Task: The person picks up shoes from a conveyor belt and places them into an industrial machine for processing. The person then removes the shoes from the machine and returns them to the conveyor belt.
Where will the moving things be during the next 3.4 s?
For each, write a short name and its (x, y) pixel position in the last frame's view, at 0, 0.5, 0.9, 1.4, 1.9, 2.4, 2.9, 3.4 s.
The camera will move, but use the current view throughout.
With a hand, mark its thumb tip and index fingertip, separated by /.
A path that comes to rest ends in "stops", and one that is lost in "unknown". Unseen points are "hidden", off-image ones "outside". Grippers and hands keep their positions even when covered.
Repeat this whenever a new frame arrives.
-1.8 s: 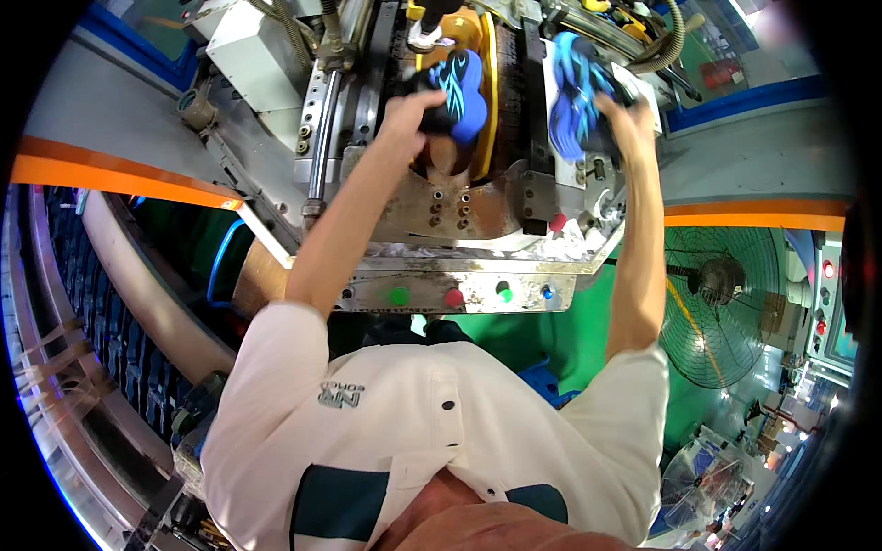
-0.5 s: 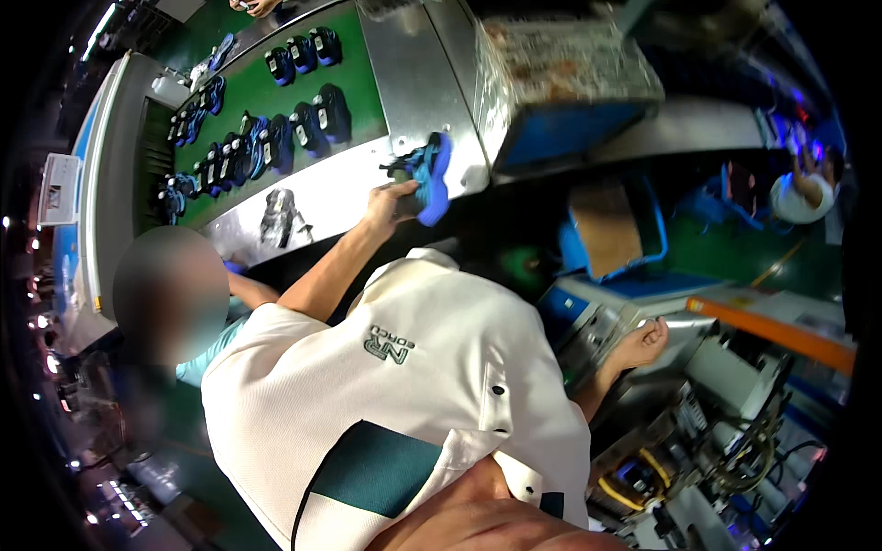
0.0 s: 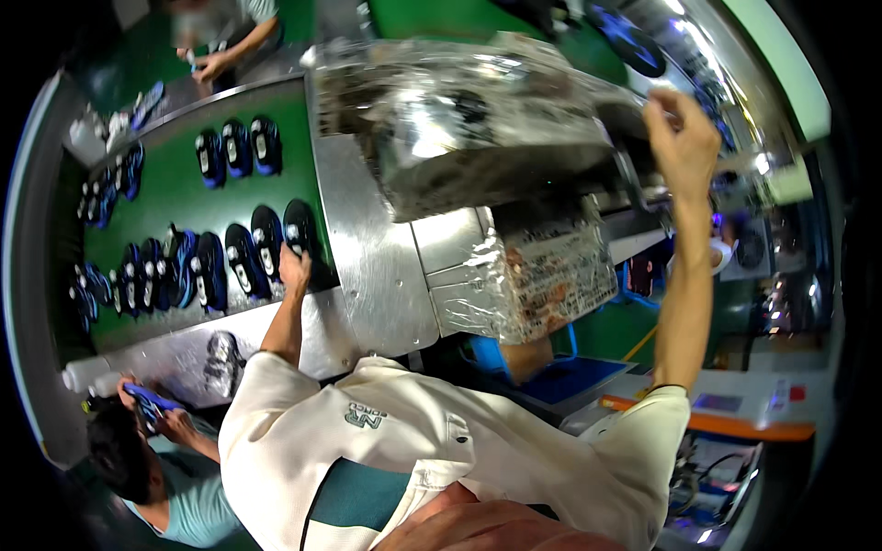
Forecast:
black and blue sneaker: hidden hidden hidden hidden outside outside (579, 549) (597, 477)
black and blue sneaker: (627, 39) (584, 26) (654, 207) (632, 492) outside outside outside (551, 541)
left hand: (308, 249)/(287, 241) (326, 254)/(300, 252) (343, 277)/(332, 259) (593, 492)/(602, 469) outside outside/(553, 538) (565, 523)/(561, 508) (556, 447)/(551, 428)
right hand: (659, 108)/(663, 98) (604, 26)/(620, 7) (712, 206)/(765, 161) (627, 492)/(661, 496) outside outside outside (562, 535)/(565, 544)

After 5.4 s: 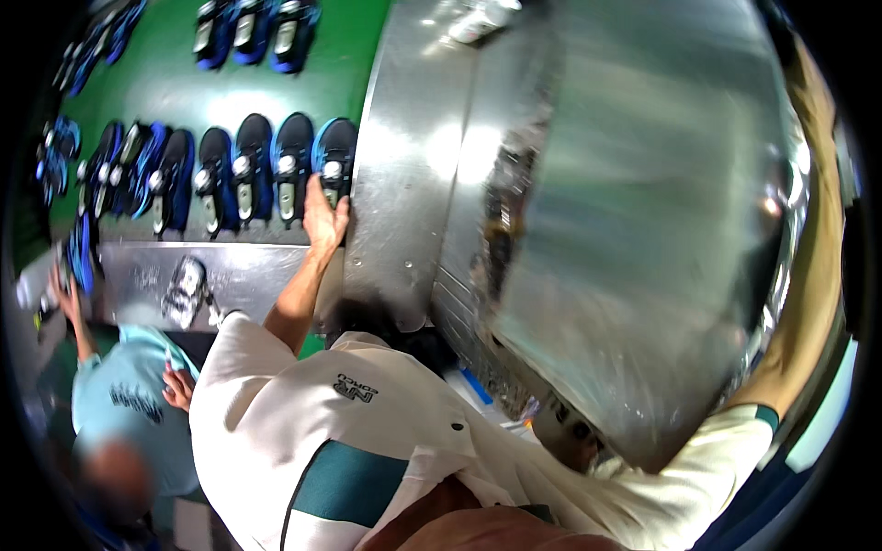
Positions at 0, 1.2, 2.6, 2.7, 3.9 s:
black and blue sneaker: hidden outside (516, 490) (513, 485) (489, 497)
left hand: (343, 199)/(315, 173) (459, 527)/(465, 519) (510, 475)/(513, 460) (508, 469)/(510, 454) (475, 481)/(479, 465)
right hand: (781, 141)/(800, 102) (446, 527)/(452, 530) (459, 505)/(451, 514) (461, 508)/(456, 516) (466, 541)/(465, 538)

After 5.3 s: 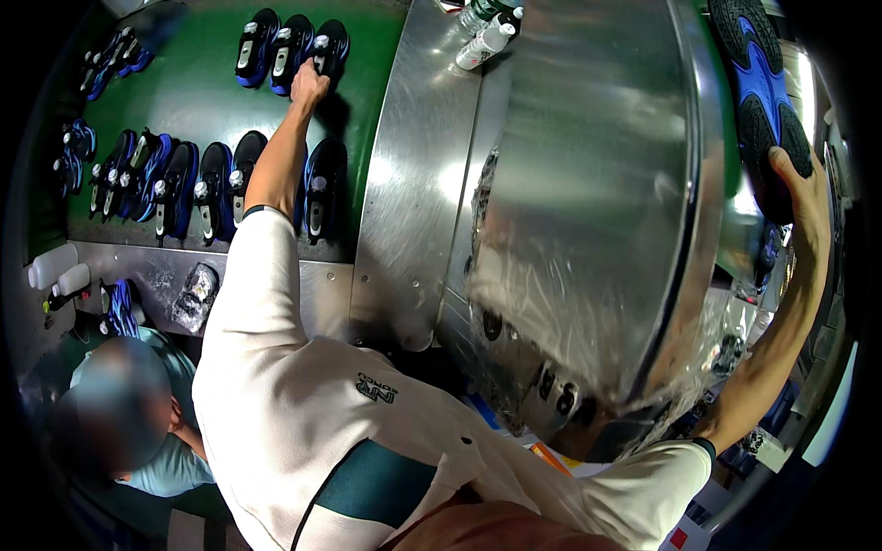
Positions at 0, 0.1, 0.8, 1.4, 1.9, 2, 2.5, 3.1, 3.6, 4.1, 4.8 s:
black and blue sneaker: (328, 52) (332, 51) (357, 152) stops
black and blue sneaker: hidden hidden hidden outside (455, 545) (455, 544) (497, 545) (490, 538) (495, 545) (494, 547) (376, 343)
black and blue sneaker: (761, 103) (761, 108) outside outside outside outside (447, 533) outside outside outside hidden
left hand: (325, 74)/(311, 56) (328, 80)/(315, 59) (593, 493)/(578, 501) outside (442, 533)/(455, 526) (445, 534)/(454, 528) (492, 523)/(500, 508) (483, 522)/(490, 503) (489, 523)/(494, 506) (473, 516)/(476, 503) (360, 293)/(354, 284)
right hand: (772, 145)/(776, 134) (772, 148)/(777, 133) (642, 532)/outside outside outside outside (451, 536)/(444, 543) (446, 487)/(457, 493) outside outside (536, 540)/(542, 539)

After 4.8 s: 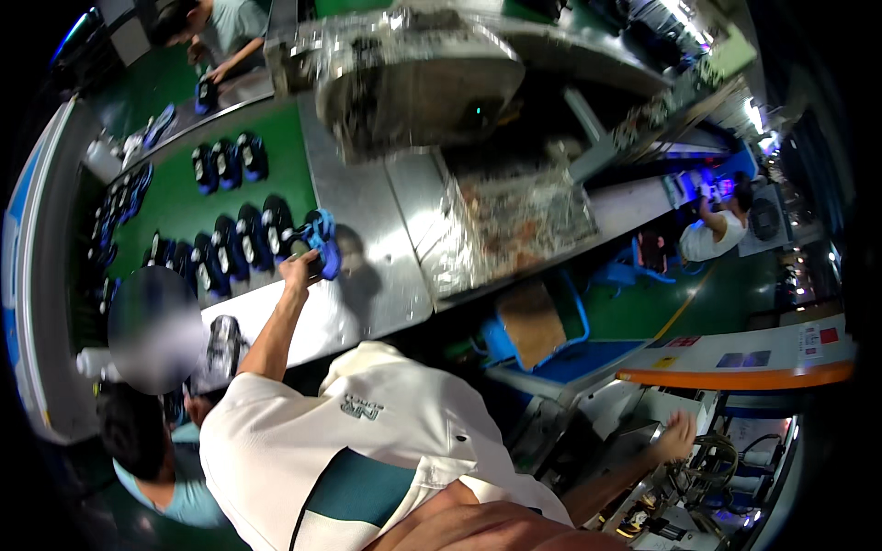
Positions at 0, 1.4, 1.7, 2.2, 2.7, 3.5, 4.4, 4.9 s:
black and blue sneaker: hidden hidden hidden (622, 549) (604, 517) (585, 390) (325, 259) (301, 226)
black and blue sneaker: (317, 242) (269, 238) stops
black and blue sneaker: hidden (576, 109) (678, 383) outside outside (634, 517) (622, 520) hidden
left hand: (316, 250)/(314, 253) (468, 275)/(475, 251) (603, 390)/(619, 363) (578, 536)/(587, 523) (589, 517)/(602, 503) (550, 382)/(544, 361) (323, 264)/(316, 265) (316, 251)/(291, 244)
right hand: (684, 421)/(690, 416) (617, 11)/outside (643, 377)/(711, 372) (557, 549)/outside outside (606, 504)/(605, 518) (631, 316)/(633, 311) (584, 12)/outside

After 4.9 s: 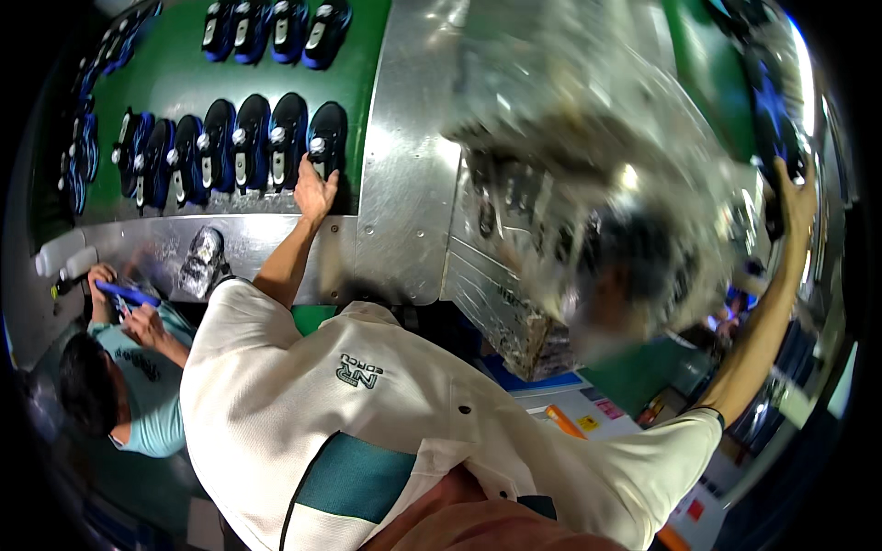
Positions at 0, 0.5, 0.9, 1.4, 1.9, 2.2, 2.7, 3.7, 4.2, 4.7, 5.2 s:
black and blue sneaker: (327, 141) (315, 151) (315, 161) stops
black and blue sneaker: hidden hidden hidden hidden (464, 524) (477, 504) (504, 498) (408, 340) (354, 161) (348, 156) (379, 185)
black and blue sneaker: (772, 103) (767, 274) (665, 468) (517, 539) (421, 547) (403, 545) (480, 504) (485, 514) hidden hidden hidden
black and blue sneaker: hidden hidden hidden hidden hidden hidden hidden hidden (810, 233) outside (757, 352)
left hand: (335, 173)/(307, 155) (322, 181)/(300, 161) (572, 378)/(568, 396) (503, 516)/(520, 504) (461, 520)/(470, 506) (462, 499)/(477, 493) (509, 481)/(513, 465) (388, 332)/(387, 326) (353, 183)/(333, 161) (357, 191)/(333, 170) (426, 257)/(425, 232)
right hand: (780, 156)/(801, 146) (762, 129)/(788, 119) (668, 427)/(709, 450) (487, 518)/(501, 516) (414, 547)/(407, 550) outside (481, 507)/(471, 512) (515, 429)/(522, 430) (775, 287)/(788, 277) outside (759, 366)/(788, 349)

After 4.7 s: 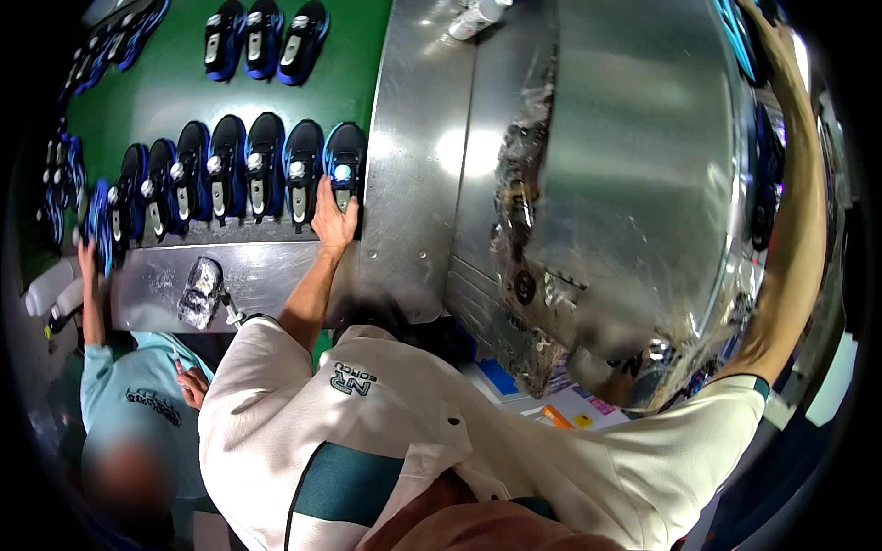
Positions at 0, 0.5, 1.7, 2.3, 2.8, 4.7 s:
black and blue sneaker: hidden hidden (460, 521) (475, 512) (528, 451) (345, 22)
black and blue sneaker: (744, 34) (750, 393) (407, 548) (455, 526) (480, 509) hidden
left hand: (353, 199)/(327, 175) (432, 279)/(430, 250) (448, 523)/(458, 511) (481, 507)/(480, 502) (522, 464)/(524, 447) (342, 32)/(308, 33)

